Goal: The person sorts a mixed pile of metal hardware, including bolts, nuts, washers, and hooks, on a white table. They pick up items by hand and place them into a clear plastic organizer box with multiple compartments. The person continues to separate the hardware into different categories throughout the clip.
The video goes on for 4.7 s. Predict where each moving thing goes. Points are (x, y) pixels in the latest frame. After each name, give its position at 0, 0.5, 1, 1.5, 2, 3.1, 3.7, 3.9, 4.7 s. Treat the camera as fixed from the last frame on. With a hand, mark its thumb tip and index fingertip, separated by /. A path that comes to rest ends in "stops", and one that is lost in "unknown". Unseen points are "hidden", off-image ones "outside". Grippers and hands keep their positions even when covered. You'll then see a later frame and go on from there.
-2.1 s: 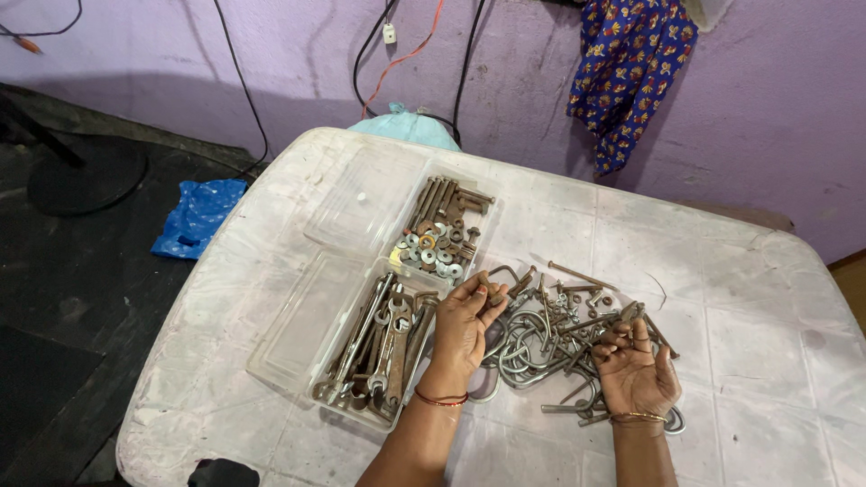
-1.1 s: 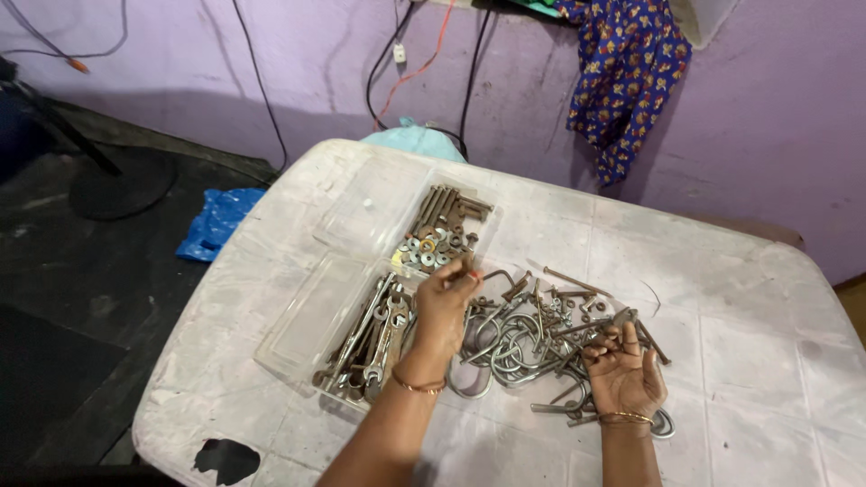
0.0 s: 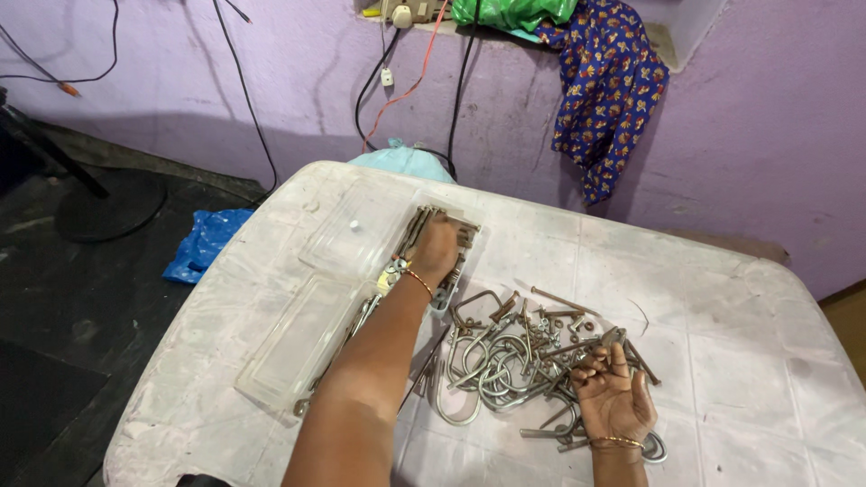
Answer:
left hand: (458, 219)/(462, 224) (461, 301)/(469, 283) (435, 394)/(436, 374) (471, 420)/(472, 384) (440, 428)/(439, 388) (438, 401)/(441, 371) (437, 397)/(444, 367) (434, 381)/(440, 370) (437, 359)/(437, 354)

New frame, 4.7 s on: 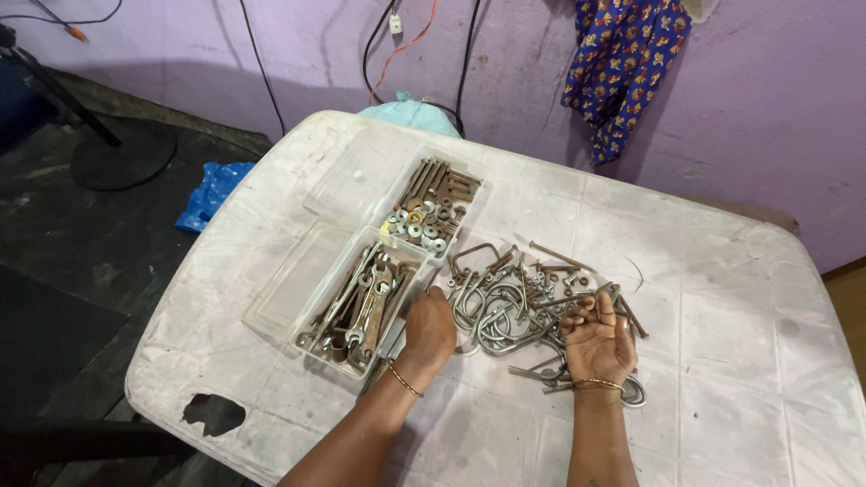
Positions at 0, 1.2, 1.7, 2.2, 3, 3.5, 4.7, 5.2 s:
thin dark bolt: hidden (461, 310) (505, 320) (504, 312) (506, 306) (502, 298) (462, 276) (452, 203)
long thin rusty bolt: hidden hidden hidden (553, 290) (529, 258) (519, 289) hidden hidden
left hand: (438, 305)/(437, 301) (471, 314)/(471, 309) (522, 330)/(525, 322) (522, 319)/(523, 312) (523, 310)/(528, 306) (517, 306)/(519, 292) (468, 276)/(472, 267) (450, 201)/(460, 189)
right hand: (626, 321)/(605, 296) (627, 325)/(604, 300) (579, 323)/(574, 308) (560, 285)/(567, 278) (532, 268)/(533, 258) (523, 288)/(526, 277) (554, 304)/(557, 295) (551, 308)/(550, 299)

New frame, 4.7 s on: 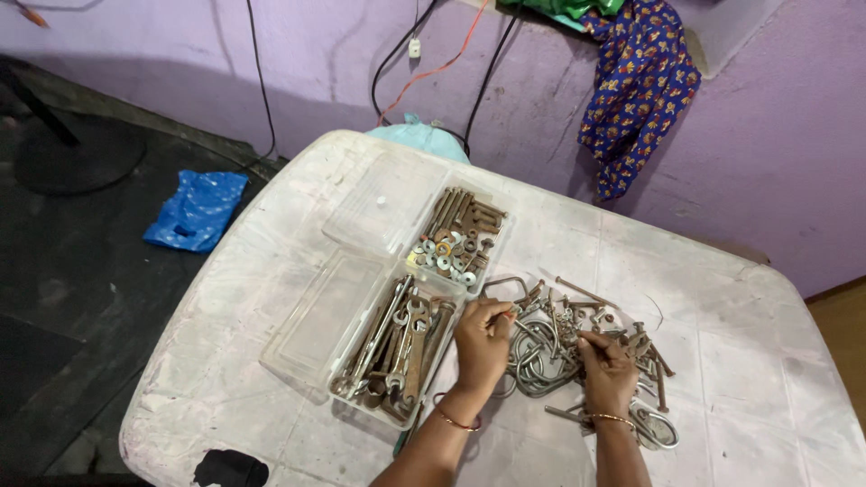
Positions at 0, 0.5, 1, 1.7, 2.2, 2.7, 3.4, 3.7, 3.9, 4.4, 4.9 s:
thin dark bolt: (503, 315) (491, 239) (479, 203) hidden hidden hidden hidden hidden hidden hidden hidden
thick rusty bolt: (532, 294) (532, 294) (532, 294) (532, 295) (506, 274) (479, 252) hidden hidden hidden hidden hidden
small rusty nut: hidden hidden (577, 347) (621, 350) (621, 351) (618, 346) stops
left hand: (507, 315)/(511, 305) (489, 237)/(499, 225) (489, 200)/(490, 184) (529, 311)/(534, 303) (527, 299)/(539, 294) (482, 262)/(484, 257) (468, 261)/(465, 264) (518, 295)/(515, 298) (527, 291)/(527, 291) (539, 299)/(533, 296) (542, 300)/(533, 298)
right hand: (581, 341)/(583, 332) (575, 345)/(574, 336) (577, 347)/(576, 336) (651, 362)/(630, 342) (652, 363)/(631, 343) (648, 358)/(628, 338) stops

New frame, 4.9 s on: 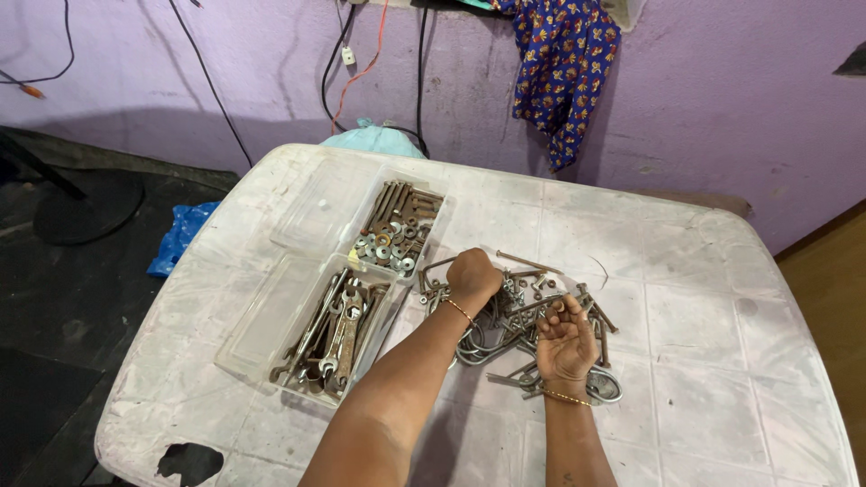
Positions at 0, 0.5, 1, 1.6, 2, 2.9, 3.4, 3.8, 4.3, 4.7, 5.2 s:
long silver bolt: hidden (491, 277) (411, 229) hidden hidden hidden hidden hidden hidden hidden hidden
left hand: (492, 272)/(485, 271) (472, 260)/(481, 264) (409, 231)/(411, 215) (368, 220)/(367, 217) (354, 220)/(355, 204) (478, 275)/(482, 272) (479, 259)/(483, 256) (472, 274)/(477, 273) (373, 226)/(369, 225) (374, 222)/(366, 218) (463, 305)/(456, 296)

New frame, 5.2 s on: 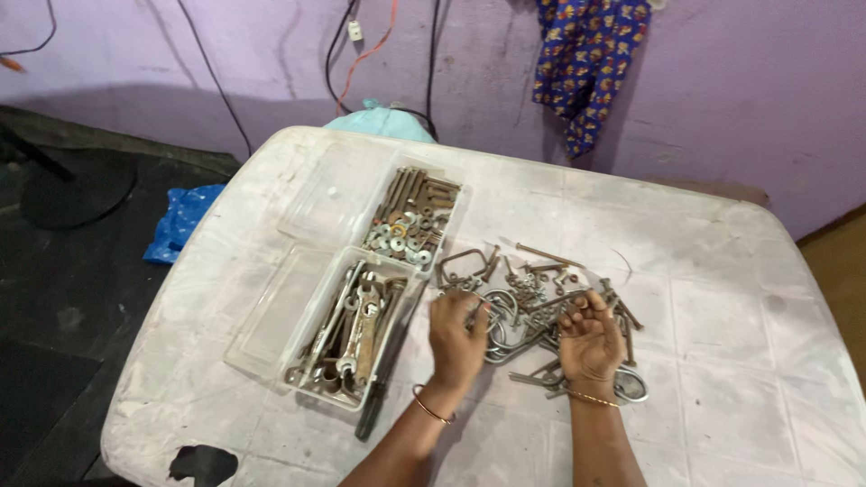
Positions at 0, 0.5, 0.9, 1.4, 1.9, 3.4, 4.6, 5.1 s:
left hand: (487, 307)/(480, 298) (479, 312)/(479, 310) (440, 306)/(454, 303) (431, 295)/(443, 284) (437, 294)/(449, 283) (432, 303)/(446, 291) (469, 309)/(468, 293) (467, 308)/(462, 288)
right hand: (612, 312)/(592, 296) (477, 294)/(475, 281) (445, 303)/(448, 278) (486, 326)/(495, 303) (510, 379)/(511, 347) (559, 330)/(560, 323) (449, 220)/(454, 218) (545, 263)/(549, 256)

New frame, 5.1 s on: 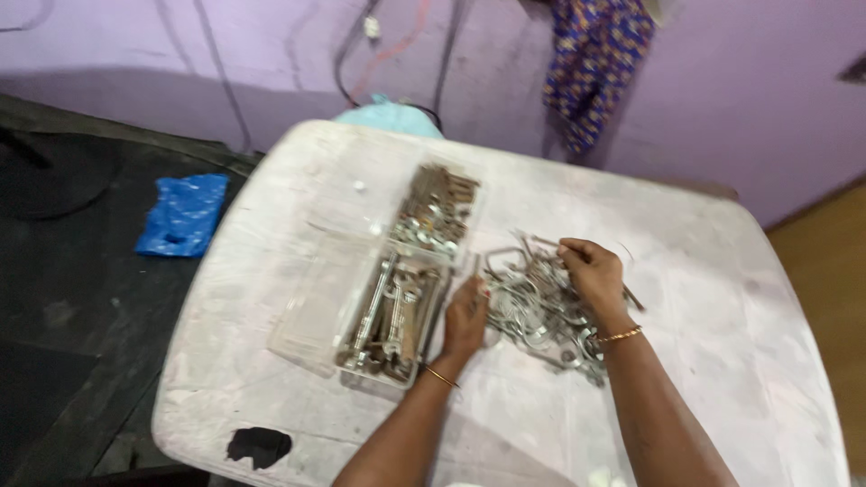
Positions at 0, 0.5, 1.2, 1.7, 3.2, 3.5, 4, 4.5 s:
large grey washer: hidden hidden (599, 365) (597, 366) (461, 235) (439, 219) stops
right hand: (562, 252)/(563, 246) (618, 350)/(620, 343) (623, 353)/(625, 348) (586, 375)/(613, 365) (469, 231)/(472, 227) (468, 221)/(471, 218) (616, 329)/(618, 322) (593, 394)/(595, 383)

